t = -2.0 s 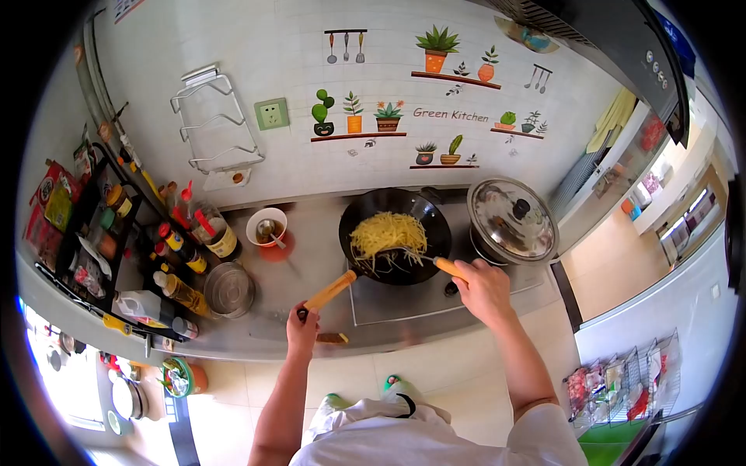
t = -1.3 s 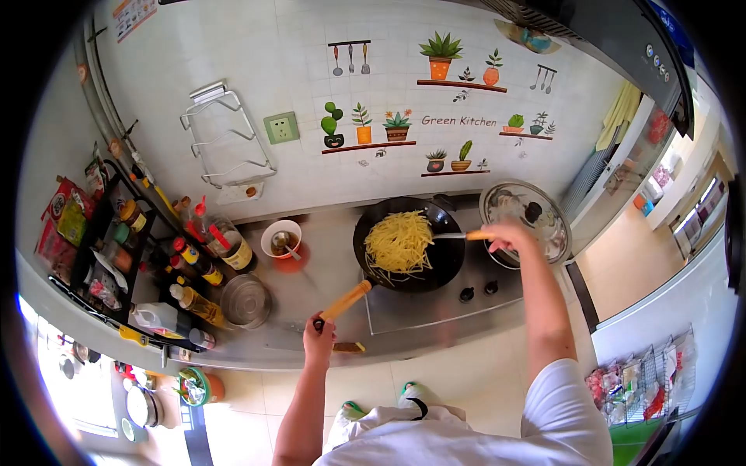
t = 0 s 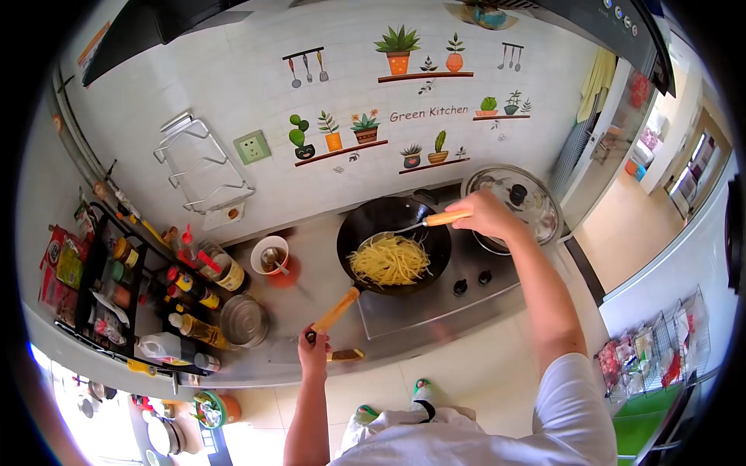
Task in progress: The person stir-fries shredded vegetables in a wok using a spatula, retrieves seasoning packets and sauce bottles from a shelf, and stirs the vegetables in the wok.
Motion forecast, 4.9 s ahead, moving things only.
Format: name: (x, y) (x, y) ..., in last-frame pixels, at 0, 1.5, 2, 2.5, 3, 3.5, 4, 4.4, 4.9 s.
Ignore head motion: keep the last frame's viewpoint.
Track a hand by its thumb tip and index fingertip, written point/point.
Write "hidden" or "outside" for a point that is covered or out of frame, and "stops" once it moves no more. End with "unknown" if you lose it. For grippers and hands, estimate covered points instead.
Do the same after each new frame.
metal spatula with wooden handle: (420, 225) (440, 231) (436, 233) (454, 240) (438, 227) (434, 201) (414, 234) (436, 276) (418, 285)
shredded yellow vegetables: (390, 260) (383, 243) (387, 259) (386, 256) (384, 251) (385, 253) (388, 262) (380, 265) (379, 248)
right hand: (456, 228)/(451, 211) (462, 223)/(470, 229) (471, 238)/(469, 220) (477, 219)/(488, 223) (469, 230)/(471, 227) (455, 196)/(463, 192) (459, 231)/(446, 222) (478, 287)/(471, 272) (442, 319)/(436, 293)

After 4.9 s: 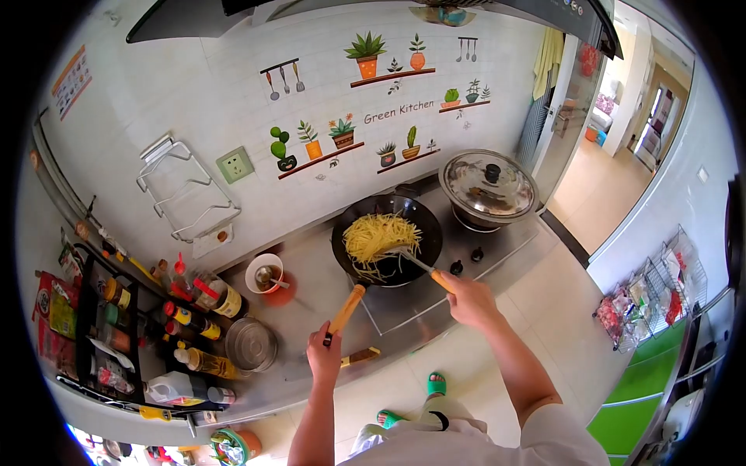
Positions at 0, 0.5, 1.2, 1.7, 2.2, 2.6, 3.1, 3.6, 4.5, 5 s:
metal spatula with wooden handle: (424, 267) (412, 253) (432, 266) (426, 256) (441, 263) (437, 270) (433, 260) (425, 261) (436, 201) (420, 206)
right hand: (453, 294)/(442, 270) (433, 281)/(431, 261) (462, 293)/(458, 275) (447, 282)/(448, 264) (469, 295)/(468, 273) (465, 301)/(464, 281) (458, 289)/(457, 270) (447, 289)/(448, 272) (453, 173)/(459, 172) (448, 201)/(449, 192)

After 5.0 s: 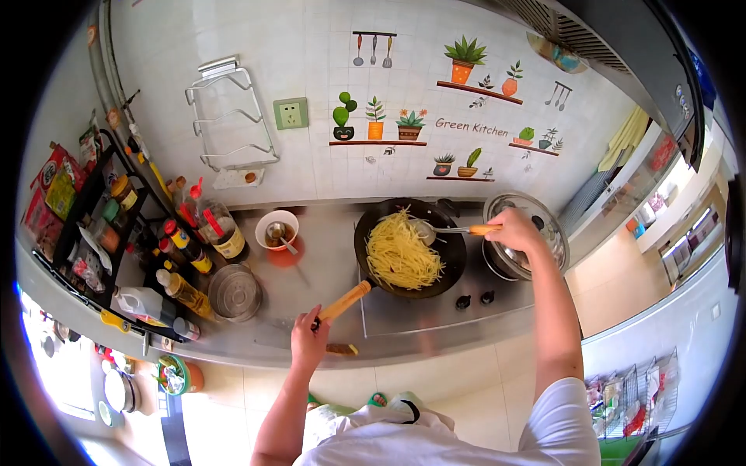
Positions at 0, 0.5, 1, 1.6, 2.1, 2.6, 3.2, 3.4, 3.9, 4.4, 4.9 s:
metal spatula with wooden handle: (459, 231) (429, 216) (470, 255) (464, 233) (458, 228) (461, 207) (460, 243) (473, 263) (447, 247) (465, 240) (467, 229)
right hand: (488, 238)/(492, 229) (466, 223)/(464, 211) (517, 260)/(506, 251) (493, 238)/(493, 231) (485, 234)/(493, 237) (492, 212)/(492, 199) (504, 244)/(491, 231) (518, 272)/(508, 256) (476, 262)/(481, 257) (489, 233)/(497, 240) (504, 234)/(499, 218)

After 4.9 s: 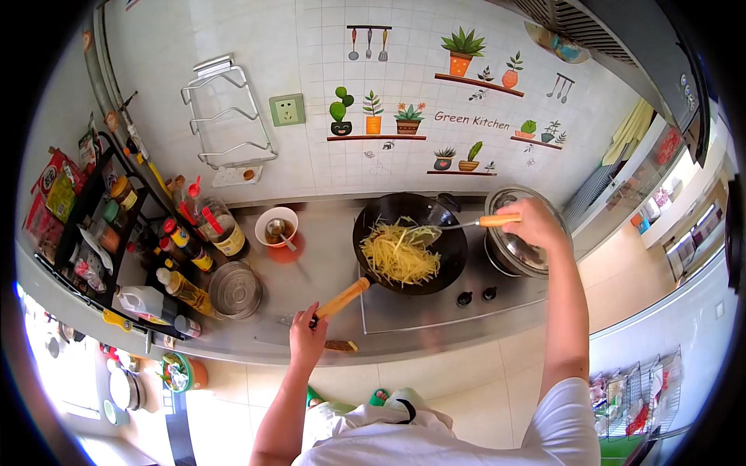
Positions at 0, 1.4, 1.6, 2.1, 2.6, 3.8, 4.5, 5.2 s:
metal spatula with wooden handle: (466, 225) (447, 238) (469, 246) (447, 254) (478, 227) (433, 221) (449, 263) (470, 227)
shredded yellow vegetables: (401, 253) (412, 262) (415, 263) (407, 244) (402, 239) (402, 256) (405, 256) (401, 242)
right hand: (504, 229)/(499, 214) (495, 232)/(477, 232) (519, 252)/(504, 244) (473, 271)/(467, 257) (509, 214)/(516, 212) (474, 228)/(466, 213) (479, 273)/(474, 262) (498, 218)/(505, 222)

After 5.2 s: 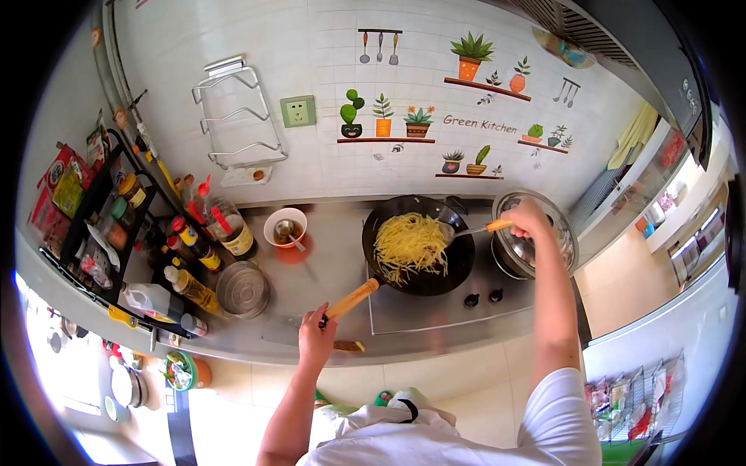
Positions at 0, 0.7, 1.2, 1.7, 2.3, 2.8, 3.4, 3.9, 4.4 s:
metal spatula with wooden handle: (478, 230) (462, 201) (455, 225) (461, 267) (421, 270) (415, 252) (437, 270) (457, 289) (448, 300)
shredded yellow vegetables: (410, 243) (410, 252) (415, 260) (415, 257) (413, 244) (414, 242) (416, 243) (418, 250) (419, 250)
right hand: (505, 220)/(513, 225) (495, 201)/(496, 188) (497, 225)/(488, 212) (494, 276)/(493, 266) (437, 281)/(444, 277) (435, 260)/(446, 260) (460, 316)/(459, 296) (478, 340)/(479, 315) (468, 345)/(470, 321)

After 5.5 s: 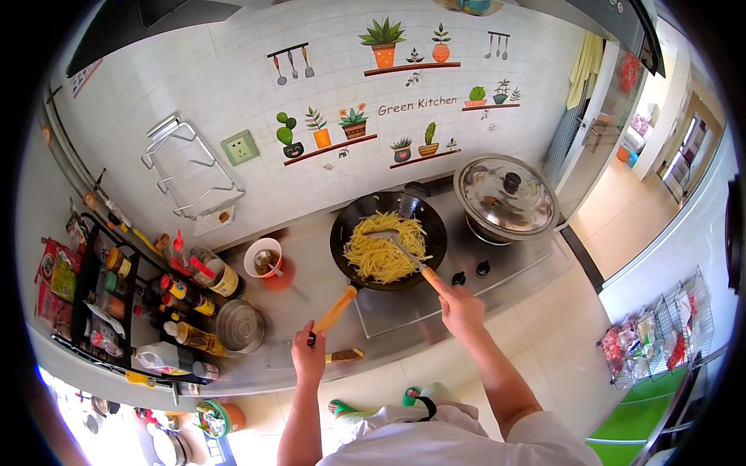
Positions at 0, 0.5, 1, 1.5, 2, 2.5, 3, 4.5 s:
metal spatula with wooden handle: (414, 260) (429, 272) (418, 275) (415, 283) stops
small red and white seasoning packet: hidden hidden hidden (103, 345) (103, 345) (107, 343) (142, 315) (384, 242)
left hand: (322, 333)/(312, 322) (322, 334)/(312, 322) (319, 339)/(303, 326) (250, 387)/(254, 385) (176, 415)/(177, 410) (171, 415)/(172, 411) (194, 393)/(197, 389) (291, 366)/(294, 360)
right hand: (444, 299)/(437, 278) (453, 318)/(456, 295) (442, 313)/(444, 283) (262, 349)/(264, 353) (110, 342)/(108, 337) (113, 346)/(117, 341) (154, 322)/(157, 317) (400, 241)/(403, 239)

